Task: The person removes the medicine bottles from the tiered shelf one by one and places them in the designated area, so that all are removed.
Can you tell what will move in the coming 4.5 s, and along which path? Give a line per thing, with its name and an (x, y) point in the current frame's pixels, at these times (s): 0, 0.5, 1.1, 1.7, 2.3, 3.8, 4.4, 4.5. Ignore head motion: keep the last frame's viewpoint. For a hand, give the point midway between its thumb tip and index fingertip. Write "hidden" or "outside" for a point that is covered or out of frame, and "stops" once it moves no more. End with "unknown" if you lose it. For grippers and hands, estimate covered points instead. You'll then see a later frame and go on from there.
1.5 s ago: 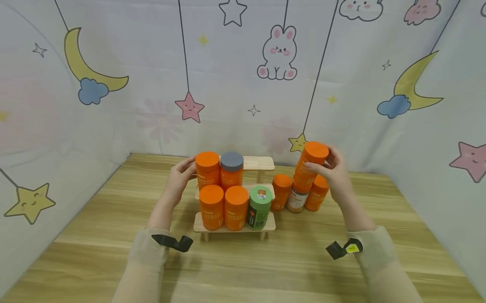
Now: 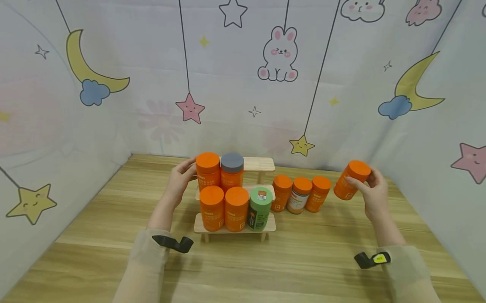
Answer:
orange bottle with orange lid: (352, 180) (344, 190) (340, 195) stops
right hand: (346, 171) (339, 181) (334, 186) (333, 188) (334, 189) (305, 142) (258, 142) (250, 144)

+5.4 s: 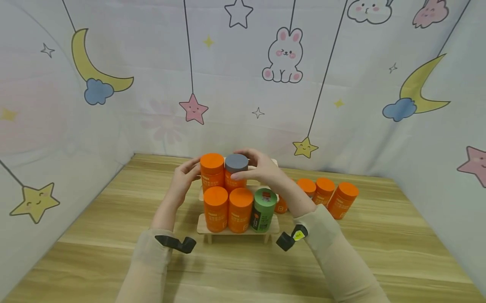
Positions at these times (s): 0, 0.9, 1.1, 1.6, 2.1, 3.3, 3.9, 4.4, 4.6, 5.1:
orange bottle with gray lid: (236, 173) (237, 173) (239, 173) (252, 170) (274, 169) (300, 200) (295, 211) stops
right hand: (230, 164) (230, 166) (233, 165) (246, 161) (267, 159) (291, 190) (286, 203) (285, 206) stops

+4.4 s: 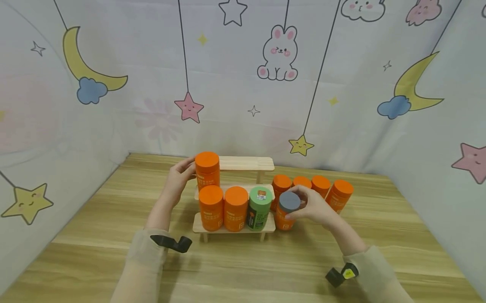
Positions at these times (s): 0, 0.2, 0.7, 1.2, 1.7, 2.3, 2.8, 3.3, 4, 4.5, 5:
right hand: (280, 204) (280, 205) (279, 206) (280, 202) (282, 187) (277, 161) (254, 142) (219, 144) (202, 157) (200, 163) (202, 162)

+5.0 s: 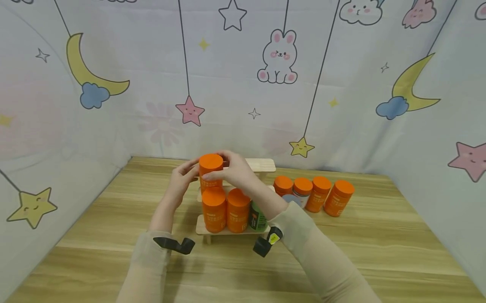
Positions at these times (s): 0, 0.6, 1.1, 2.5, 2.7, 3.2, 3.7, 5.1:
orange bottle with orange lid: (212, 173) (222, 167) (244, 159) (318, 178) (320, 187) (315, 201) (311, 211) (311, 213)
right hand: (204, 165) (217, 157) (240, 149) (312, 167) (314, 174) (309, 192) (304, 202) (305, 193)

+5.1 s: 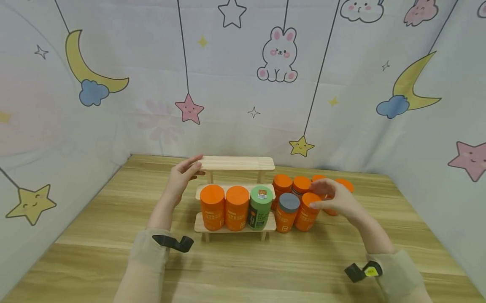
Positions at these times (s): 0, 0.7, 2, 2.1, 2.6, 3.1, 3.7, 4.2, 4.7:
green bottle: (260, 208) (260, 208) (260, 208) (260, 208) (260, 209) (260, 210) (264, 205) (280, 193) (308, 178)
right hand: (304, 192) (289, 180) (255, 196) (254, 197) (252, 200) (252, 200) (256, 195) (274, 182) (302, 167)

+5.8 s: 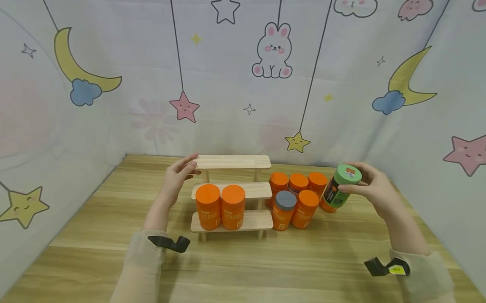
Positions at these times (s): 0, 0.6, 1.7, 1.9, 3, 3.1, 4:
green bottle: (341, 186) (330, 202) (325, 209) stops
right hand: (334, 175) (323, 193) (317, 201) (317, 199) (296, 169) (292, 168) (240, 182)

